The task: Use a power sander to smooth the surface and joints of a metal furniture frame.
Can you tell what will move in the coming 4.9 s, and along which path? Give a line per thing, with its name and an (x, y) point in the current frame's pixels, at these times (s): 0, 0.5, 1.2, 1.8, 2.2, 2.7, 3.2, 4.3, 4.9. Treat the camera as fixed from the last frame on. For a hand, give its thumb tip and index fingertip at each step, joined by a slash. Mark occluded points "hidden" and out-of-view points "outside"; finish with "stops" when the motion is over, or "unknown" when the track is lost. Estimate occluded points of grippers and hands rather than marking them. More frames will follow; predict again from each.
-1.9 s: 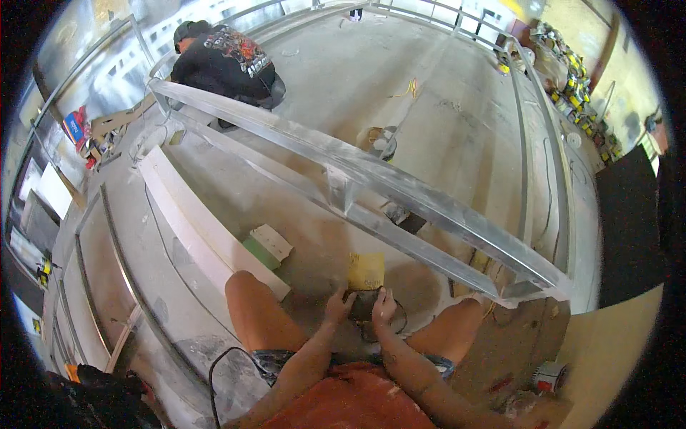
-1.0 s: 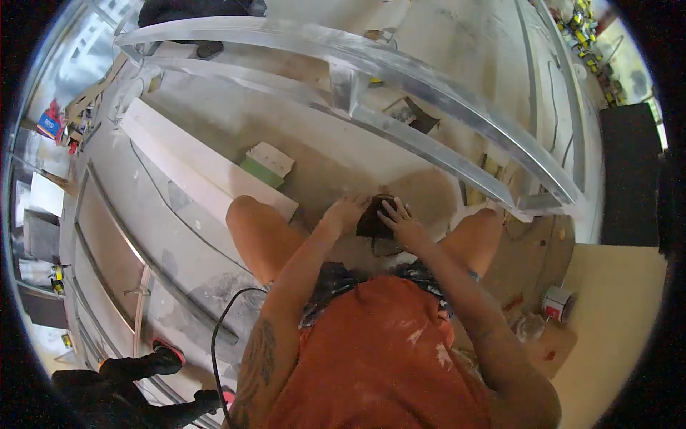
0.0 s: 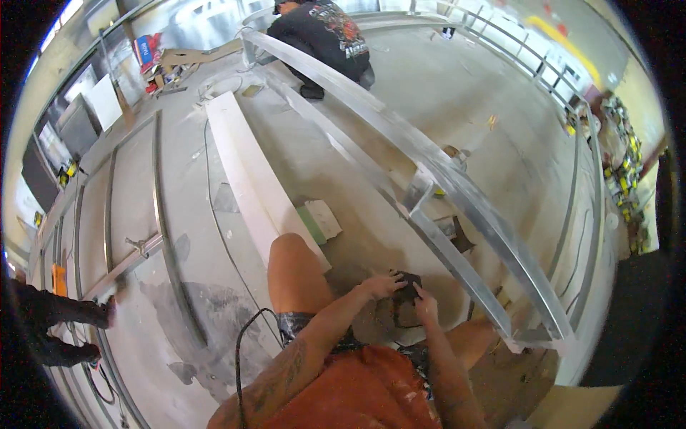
orange and grey power sander: (403, 297) (396, 308) (391, 306) (389, 305) stops
sandpaper sheet: (405, 285) (402, 296) (396, 294) (395, 292) (400, 292) (398, 293) (394, 294) stops
left hand: (392, 287)/(407, 279) (391, 295)/(400, 288) (387, 293)/(393, 283) (392, 288)/(388, 289) (393, 294)/(395, 283) (395, 293)/(400, 286) (383, 294)/(389, 287) (377, 290)/(375, 289) (382, 286)/(378, 287)
right hand: (416, 296)/(414, 280) (406, 298)/(406, 289) (400, 294)/(399, 284) (402, 294)/(402, 287) (400, 291)/(400, 285) (396, 291)/(398, 284) (395, 295)/(397, 286) (394, 292)/(392, 284) (394, 294)/(390, 283)

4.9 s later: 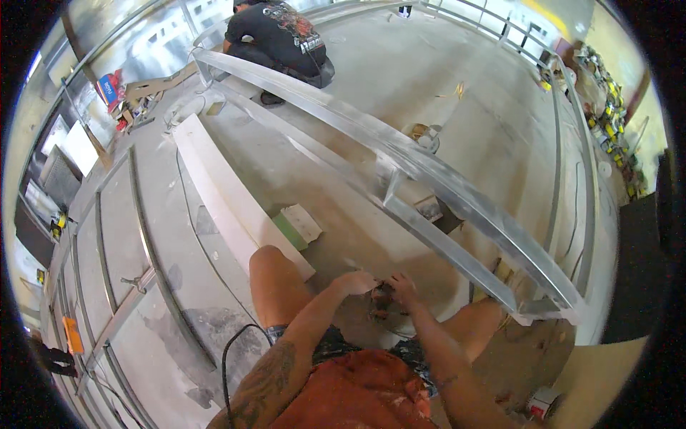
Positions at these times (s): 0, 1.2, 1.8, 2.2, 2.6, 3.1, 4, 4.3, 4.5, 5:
orange and grey power sander: (382, 298) (379, 293) (385, 300) (387, 301) (369, 291) (380, 307) (379, 303) (383, 304) (381, 302) (389, 306)
sandpaper sheet: (385, 285) (382, 282) (392, 288) (396, 289) (379, 279) (390, 295) (391, 291) (394, 292) (393, 292) (400, 298)
left hand: (374, 282)/(371, 283) (373, 286)/(373, 281) (378, 287)/(379, 280) (395, 286)/(395, 280) (380, 290)/(387, 286) (387, 292)/(387, 289) (387, 290)/(382, 288) (392, 293)/(394, 288) (390, 291)/(393, 286) (404, 297)/(408, 295)
right hand: (388, 288)/(382, 278) (399, 287)/(393, 282) (399, 288)/(395, 281) (404, 291)/(402, 281) (393, 294)/(393, 284) (386, 306)/(383, 307) (388, 298)/(385, 299) (388, 298)/(386, 300) (390, 301)/(388, 302) (398, 309)/(403, 298)

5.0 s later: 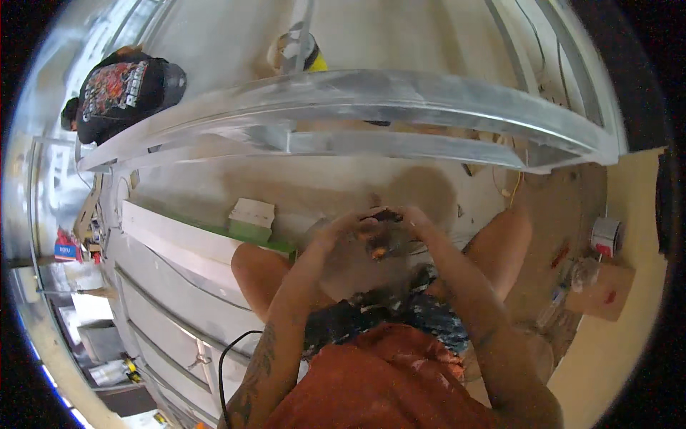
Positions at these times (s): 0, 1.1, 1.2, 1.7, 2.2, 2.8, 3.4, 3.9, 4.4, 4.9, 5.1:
orange and grey power sander: (378, 232) (375, 229) (367, 229) (381, 228) (380, 226) (324, 208) (252, 215) (232, 174) (241, 155) (236, 157) (247, 155)
sandpaper sheet: (384, 216) (379, 212) (370, 214) (387, 211) (371, 213) (321, 187) (248, 184) (227, 141) (239, 126) (235, 130) (246, 126)
left hand: (381, 220)/(388, 210) (371, 213)/(380, 200) (364, 215)/(372, 202) (374, 214)/(382, 201) (349, 221)/(355, 217) (301, 214)/(310, 204) (226, 236)/(227, 225) (218, 190)/(215, 200) (239, 163)/(224, 175) (235, 166)/(222, 176) (241, 165)/(225, 174)
right hand: (393, 223)/(392, 207) (388, 198)/(394, 195) (382, 198)/(395, 192) (405, 202)/(403, 188) (378, 228)/(367, 199) (330, 225)/(321, 193) (269, 219)/(234, 196) (324, 29)/(340, 30) (329, 40)/(342, 36) (324, 42)/(342, 43) (326, 41)/(343, 43)

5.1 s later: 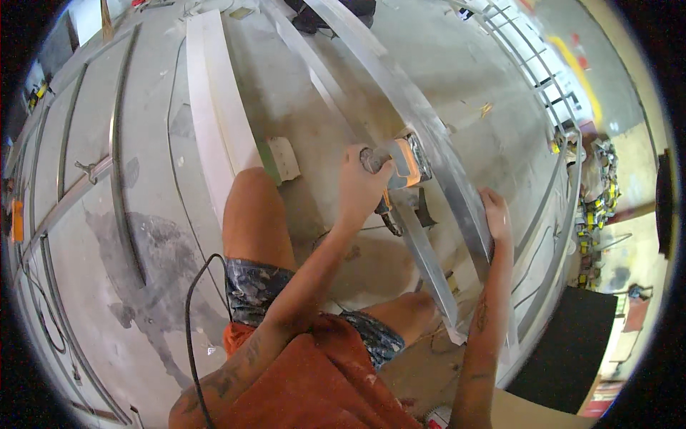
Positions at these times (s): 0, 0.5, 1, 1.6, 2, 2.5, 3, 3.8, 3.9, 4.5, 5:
orange and grey power sander: (397, 163) (390, 152) (393, 151) (391, 154) (388, 147) (392, 149) (399, 159) (382, 139) (393, 146) (387, 142) (379, 133)
sandpaper sheet: (420, 158) (415, 146) (417, 145) (414, 149) (411, 143) (415, 145) (424, 157) (409, 134) (418, 140) (415, 136) (405, 124)
left hand: (390, 162)/(366, 145) (386, 149)/(362, 136) (387, 149)/(360, 135) (385, 150)/(361, 135) (383, 145)/(358, 131) (386, 148)/(360, 135) (394, 158)/(375, 138) (382, 137)/(358, 125) (386, 140)/(362, 132) (383, 136)/(358, 129) (377, 126)/(351, 122)

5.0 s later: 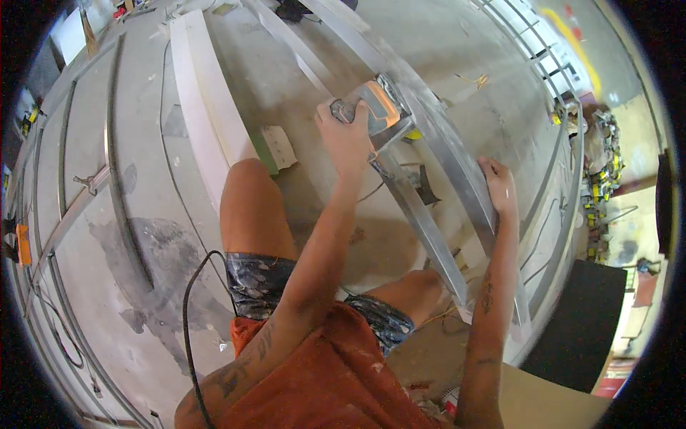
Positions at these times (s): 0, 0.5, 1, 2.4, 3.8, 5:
orange and grey power sander: (368, 109) (369, 112) (374, 115) (370, 116) (384, 128) (383, 128)
sandpaper sheet: (394, 98) (395, 100) (398, 103) (395, 106) (410, 121) (408, 121)
left hand: (365, 102)/(339, 101) (366, 105)/(337, 102) (370, 108)/(341, 104) (363, 110)/(335, 104) (379, 123)/(352, 118) (375, 123)/(348, 110)

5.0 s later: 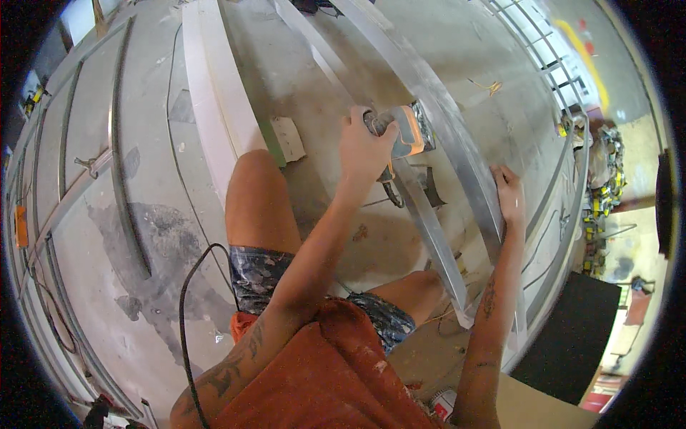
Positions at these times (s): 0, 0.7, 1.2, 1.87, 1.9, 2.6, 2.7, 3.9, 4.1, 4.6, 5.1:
left hand: (393, 124)/(366, 109) (394, 121)/(368, 108) (400, 132)/(378, 118) (392, 123)/(369, 113) (393, 124)/(370, 114) (396, 130)/(373, 119) (394, 130)/(371, 121) (397, 142)/(374, 131) (394, 140)/(372, 129) (396, 151)/(383, 129) (394, 161)/(397, 143)

